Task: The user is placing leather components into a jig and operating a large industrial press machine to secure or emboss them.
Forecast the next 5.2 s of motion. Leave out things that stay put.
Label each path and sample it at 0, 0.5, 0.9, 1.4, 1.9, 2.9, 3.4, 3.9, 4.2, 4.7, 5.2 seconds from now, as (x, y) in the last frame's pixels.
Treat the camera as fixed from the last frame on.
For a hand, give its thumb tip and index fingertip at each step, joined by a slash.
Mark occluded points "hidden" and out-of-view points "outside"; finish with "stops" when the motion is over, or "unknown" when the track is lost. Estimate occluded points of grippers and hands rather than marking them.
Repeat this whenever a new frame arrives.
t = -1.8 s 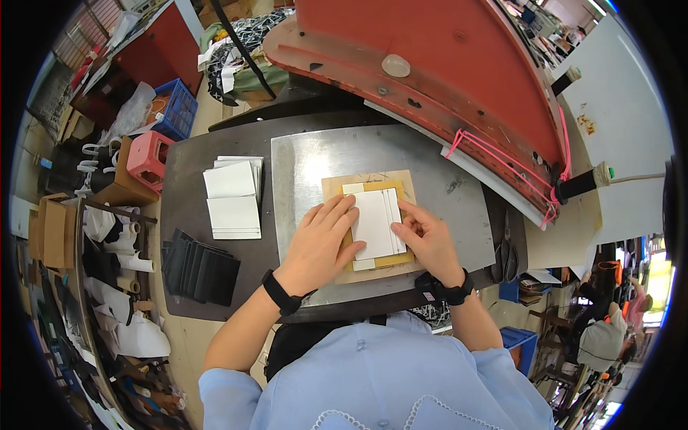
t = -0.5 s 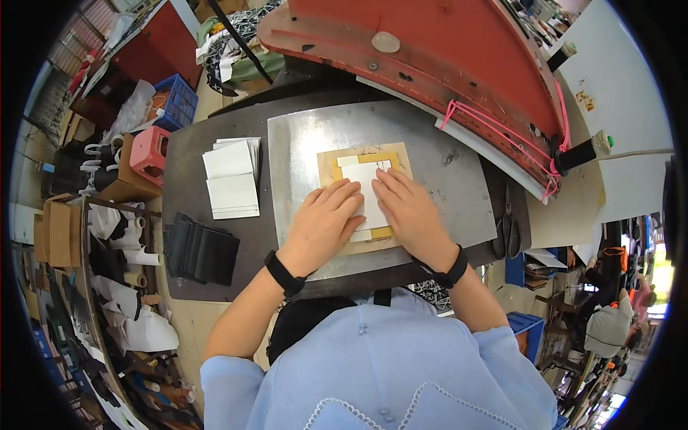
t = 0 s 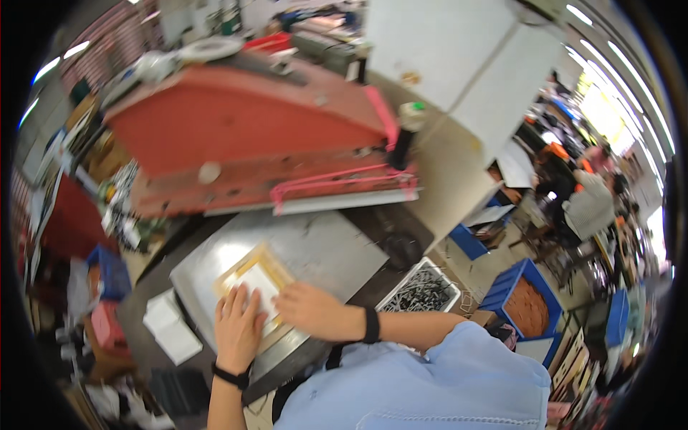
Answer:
red swing-arm press head: (258, 129) (255, 118) (250, 117) (257, 176) (228, 225) (223, 255) (261, 181) (271, 152) (258, 140) stops
black card holder with white backing: (258, 292) (258, 305) (258, 305) (258, 305) (258, 305) (258, 305) (258, 305) (261, 292) (259, 287) (271, 286) (225, 352)
thin leather trim strip: hidden hidden hidden hidden hidden hidden hidden hidden hidden (241, 310) (265, 285)
left hand: (261, 317)/(254, 294) (250, 314)/(234, 285) (282, 360)/(274, 336) (375, 377)/(340, 333) (193, 429)/(191, 379) outside/(175, 393) (353, 373)/(309, 325) (272, 314)/(260, 299) (269, 309)/(260, 297) (240, 324)/(230, 299) (223, 369)/(210, 355)
right hand: (289, 320)/(280, 307) (385, 131)/(417, 105) (375, 127)/(393, 105) (422, 236)/(420, 190) (436, 170)/(406, 144) (433, 188)/(378, 174) (458, 146)/(428, 129) (440, 154)/(415, 138) (323, 253)/(313, 236) (286, 265)/(278, 255) (289, 311)/(286, 305)

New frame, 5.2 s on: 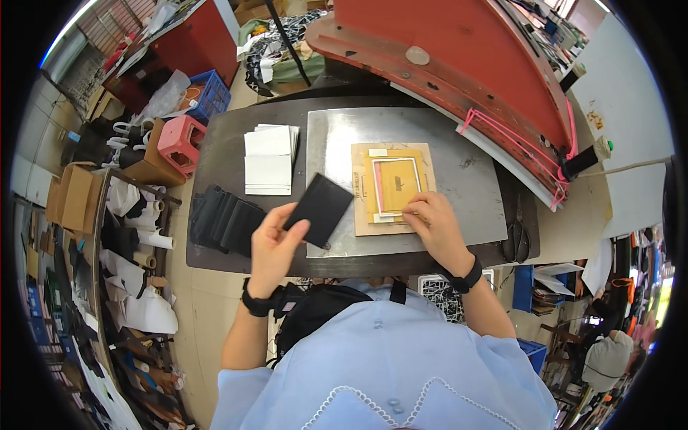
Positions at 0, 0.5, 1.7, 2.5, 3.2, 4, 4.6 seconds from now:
black card holder with white backing: (319, 210) (258, 229) stops
black card holder with white backing: (268, 175) (272, 174) (400, 186) (398, 187) (397, 186) (397, 185) (391, 187)
thin leather trim strip: (414, 177) (490, 221) hidden hidden hidden hidden hidden
left hand: (304, 224)/(299, 204) (264, 193)/(255, 163) (358, 202)/(357, 186) (374, 202)/(376, 177) (375, 204)/(380, 178) (384, 210)/(391, 181) (383, 208)/(392, 179)
right hand: (408, 216)/(409, 209) (502, 229)/(499, 224) (419, 191)/(414, 187) (414, 191)/(417, 172) (414, 190)/(418, 170) (412, 192)/(417, 171) (402, 200)/(406, 175)

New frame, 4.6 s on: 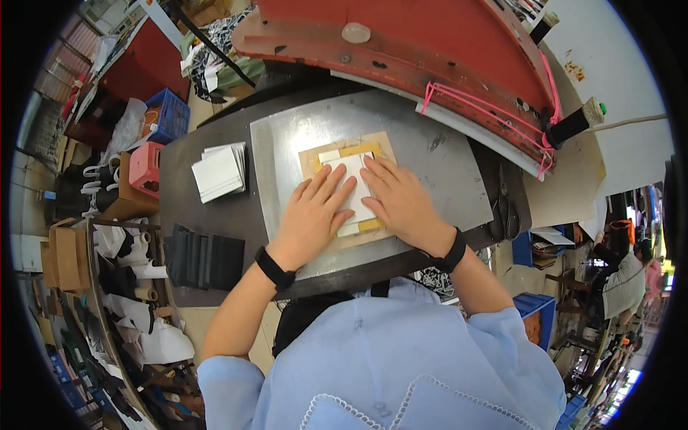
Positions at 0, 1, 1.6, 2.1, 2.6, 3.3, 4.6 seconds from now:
left hand: (348, 213)/(352, 179) (343, 213)/(349, 177) (341, 214)/(343, 183) (347, 212)/(345, 186) (338, 209)/(341, 183) (339, 206)/(345, 185) (343, 214)/(342, 193)
right hand: (368, 200)/(366, 172) (362, 210)/(363, 178) (359, 211)/(355, 180) (360, 205)/(359, 176) (370, 211)/(368, 195) (385, 214)/(386, 197) (380, 192)/(379, 174)

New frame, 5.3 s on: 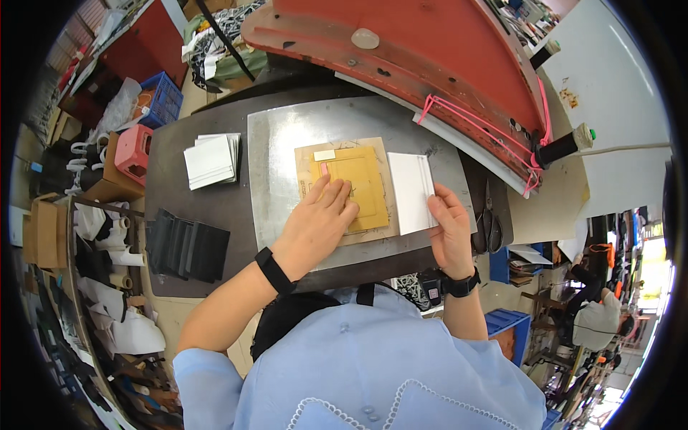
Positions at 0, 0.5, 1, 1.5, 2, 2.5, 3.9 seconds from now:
black card holder with white backing: (412, 192) (402, 202) (347, 191) (343, 188) (338, 192) (338, 193) (344, 191)
left hand: (340, 220)/(343, 208) (335, 214)/(332, 208) (323, 217)/(325, 192) (327, 214)/(327, 189) (329, 206)/(326, 189) (331, 208)/(328, 184) (330, 217)/(335, 187)
right hand: (434, 199)/(428, 184) (415, 202)/(411, 190) (366, 193)/(376, 176) stops

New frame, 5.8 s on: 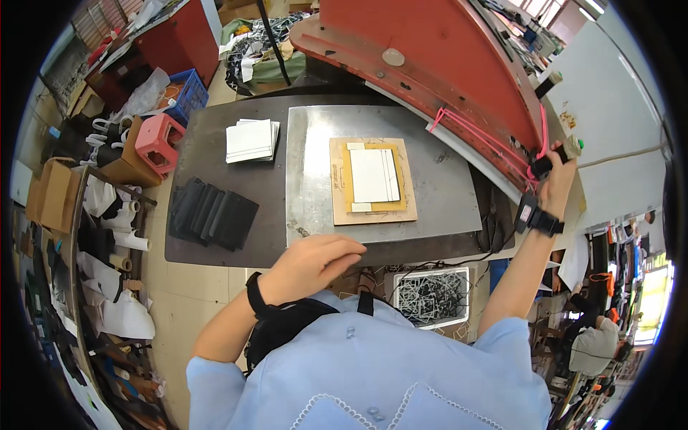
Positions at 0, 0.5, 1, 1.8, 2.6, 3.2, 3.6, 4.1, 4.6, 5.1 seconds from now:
red swing-arm press head: (451, 59) (428, 96) (408, 120) (390, 123) (440, 96) (458, 65) stops
black card holder with white backing: (374, 175) (374, 175) (374, 175) (374, 175) (374, 175) (373, 175) (371, 176) (370, 163) (359, 209) (359, 211)
thin leather trim strip: hidden hidden hidden hidden hidden hidden hidden hidden (376, 176) (410, 198)
left hand: (351, 257)/(357, 244) (451, 283)/(474, 225) (268, 220)/(336, 198) (244, 245)/(307, 211) (367, 226)/(374, 210) (350, 216)/(348, 191) (360, 224)/(356, 193) (356, 219)/(351, 192) (338, 210)/(350, 201) (345, 218)/(352, 203)
right hand: (550, 149)/(559, 141) (579, 199)/(578, 180) (582, 170)/(571, 145) (571, 181)/(545, 164) (562, 212)/(527, 175) (388, 189)/(397, 175) (385, 178)/(394, 171) (386, 180)/(386, 169) (368, 242)/(359, 229) (376, 224)/(379, 218)

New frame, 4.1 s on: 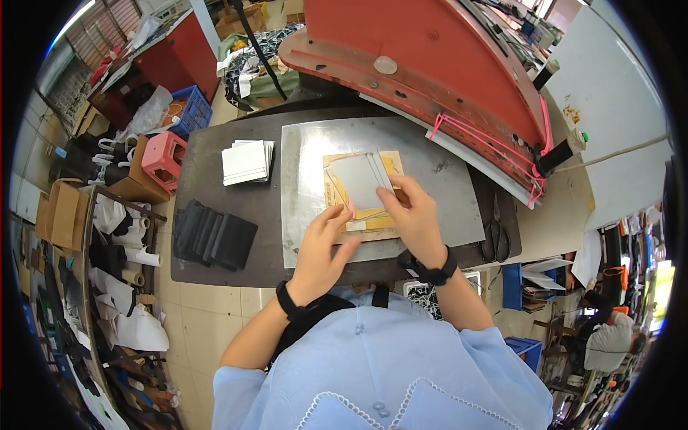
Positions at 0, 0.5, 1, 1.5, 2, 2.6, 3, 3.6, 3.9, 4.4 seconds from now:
black card holder with white backing: (362, 181) (352, 229) (353, 231) (339, 226) (361, 241) (349, 260) (352, 260) (294, 246) (235, 242) (235, 242)
thin leather trim strip: hidden (369, 194) (405, 214) hidden hidden hidden hidden hidden hidden hidden
left hand: (352, 238)/(347, 211) (332, 230)/(346, 220) (339, 238)/(348, 221) (316, 231)/(329, 208) (338, 242)/(347, 226) (315, 255)/(319, 252) (318, 257)/(323, 246) (274, 255)/(271, 243) (228, 261)/(213, 246) (258, 283)/(252, 274)
right hand: (381, 197)/(381, 185) (364, 262)/(353, 249) (372, 243)/(374, 237) (510, 293)/(512, 288) (390, 243)/(385, 231) (377, 245)/(369, 240) (378, 241)/(368, 236) (349, 236)/(344, 222) (343, 242)/(337, 234) (334, 252)/(326, 245)

